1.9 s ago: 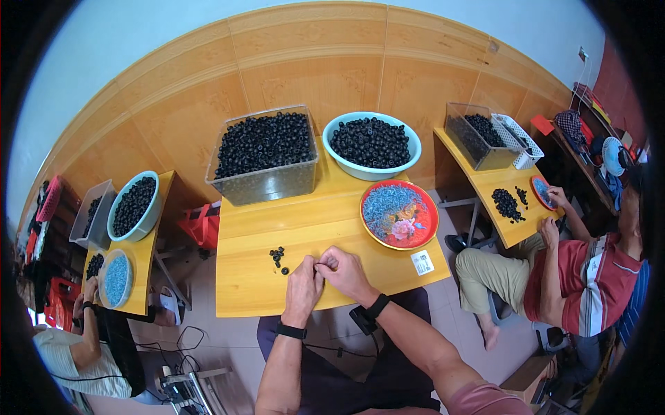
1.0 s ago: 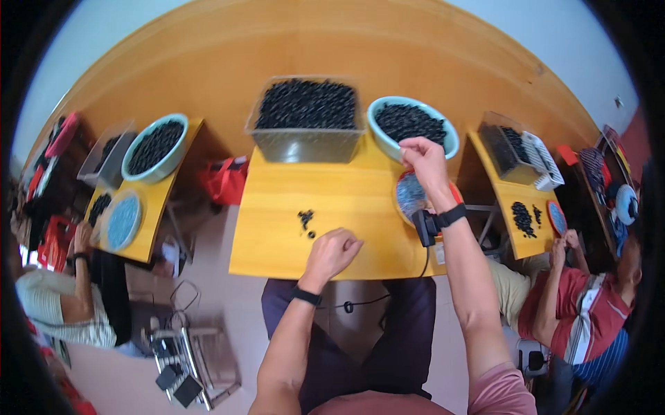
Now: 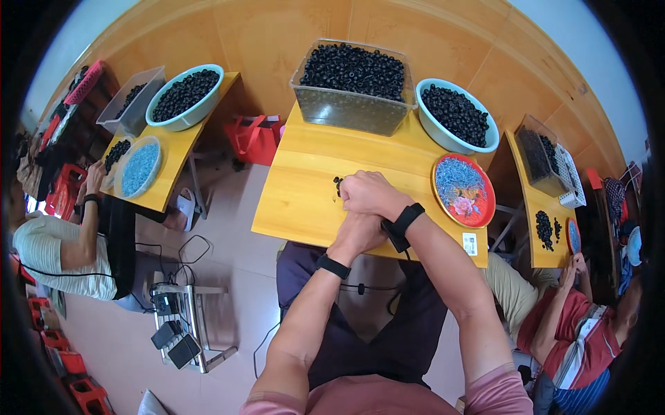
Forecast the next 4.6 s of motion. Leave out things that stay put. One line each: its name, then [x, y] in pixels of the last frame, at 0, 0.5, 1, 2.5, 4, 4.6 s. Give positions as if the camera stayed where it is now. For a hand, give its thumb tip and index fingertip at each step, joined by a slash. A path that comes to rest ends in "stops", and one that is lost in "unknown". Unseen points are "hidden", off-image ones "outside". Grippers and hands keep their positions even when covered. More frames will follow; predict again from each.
black plastic ring cap: [364, 197] [396, 190] [376, 202] [379, 201] [378, 199] [372, 194]
left hand: [384, 226]/[389, 209] [388, 208]/[382, 195] [375, 207]/[372, 202] [376, 205]/[373, 201] [378, 203]/[376, 196] [372, 200]/[368, 195]
right hand: [352, 201]/[351, 197] [388, 194]/[392, 190] [389, 208]/[391, 204] [476, 194]/[473, 193] [380, 214]/[386, 206] [380, 209]/[385, 205]

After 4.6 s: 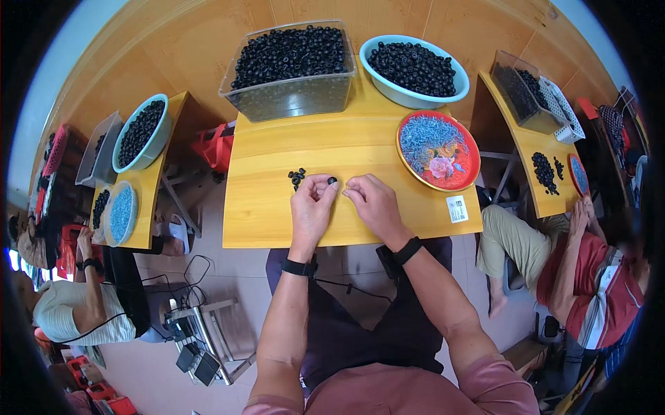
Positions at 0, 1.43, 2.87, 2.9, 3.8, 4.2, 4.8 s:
black plastic ring cap: [331, 181] [350, 187] stops
left hand: [337, 185]/[333, 180] [352, 193]/[349, 185] [345, 189]/[340, 183] [345, 189]/[340, 183] [346, 191]/[342, 184] [348, 191]/[343, 186] [345, 191]/[343, 190]
right hand: [348, 193]/[352, 186] [355, 184]/[356, 185] [357, 179]/[354, 173] [356, 180]/[353, 174] [356, 187]/[353, 182] [355, 184]/[353, 181] [353, 185]/[348, 181]

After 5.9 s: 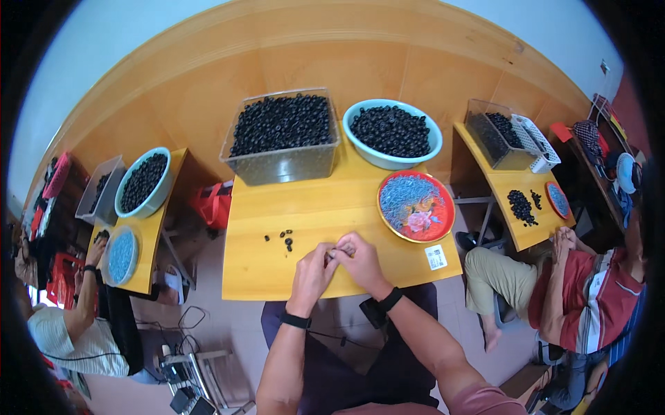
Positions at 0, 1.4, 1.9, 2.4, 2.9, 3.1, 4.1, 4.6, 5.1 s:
black plastic ring cap: [288, 242] [288, 242] [288, 242] [300, 239] [318, 243] [324, 245] stops
left hand: [339, 258]/[333, 245] [335, 253]/[329, 246] [340, 253]/[332, 263] [334, 254]/[327, 265] [328, 246]/[324, 241] stops
right hand: [335, 249]/[339, 244] [364, 226]/[361, 222] [336, 226]/[330, 222] [313, 234]/[304, 233] [332, 248]/[327, 241] [333, 246]/[329, 239] [414, 226]/[411, 223] [409, 224]/[407, 222] [424, 213]/[421, 208]

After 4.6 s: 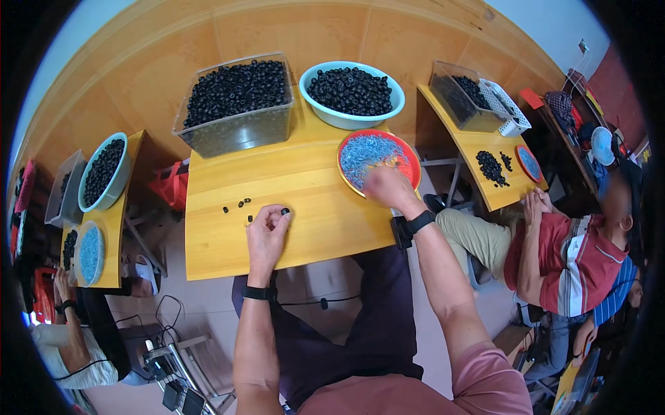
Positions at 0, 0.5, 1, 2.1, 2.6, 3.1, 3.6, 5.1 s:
right hand: [374, 186]/[372, 184] [389, 173]/[385, 169] [388, 181]/[384, 181] [378, 177]/[376, 177] [387, 176]/[385, 175] [382, 185]/[379, 186] [353, 193]/[351, 188] [299, 214]/[298, 212]

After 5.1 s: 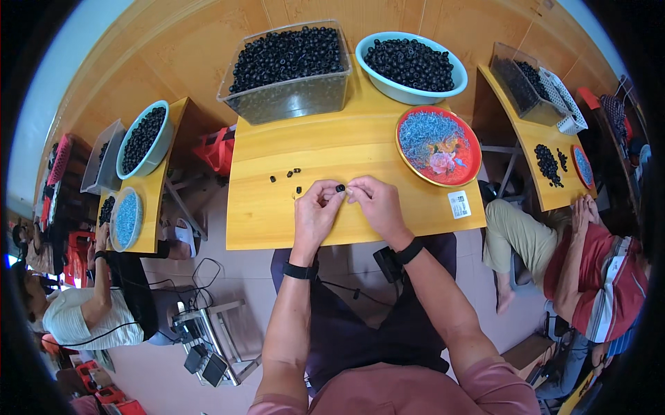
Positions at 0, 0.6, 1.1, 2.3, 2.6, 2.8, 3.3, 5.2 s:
black plastic ring cap: [340, 188] [336, 185] [336, 186] [345, 186] [306, 178] [285, 182] [306, 179] [345, 190]
left hand: [340, 193]/[337, 186] [339, 189]/[334, 183] [338, 191]/[334, 185] [347, 192]/[343, 185] [314, 181]/[307, 176] [290, 183]/[283, 180] [311, 180]/[305, 177] [346, 192]/[344, 190]
right hand: [351, 189]/[350, 186] [346, 196]/[346, 188] [349, 192]/[351, 189] [355, 185]/[354, 183] [342, 180]/[343, 179] [319, 178]/[317, 174] [329, 188]/[331, 185] [355, 185]/[352, 183]

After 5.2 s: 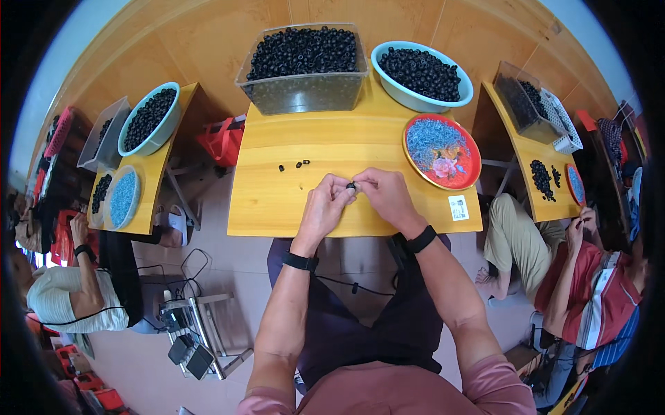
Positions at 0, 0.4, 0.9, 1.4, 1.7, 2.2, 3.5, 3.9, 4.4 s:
left hand: [351, 188]/[349, 187] [349, 187]/[347, 187] [351, 189]/[345, 186] [355, 197]/[348, 183] [353, 198]/[346, 188] [356, 198]/[348, 183] [364, 194]/[362, 197] [368, 208]/[371, 212] [364, 202]/[366, 210]
right hand: [362, 182]/[359, 179] [359, 180]/[356, 178] [359, 184]/[353, 180] [354, 190]/[356, 187] [352, 190]/[356, 192] [355, 189]/[356, 183] [351, 71]/[355, 58] [314, 87]/[332, 80] [331, 81]/[330, 77]

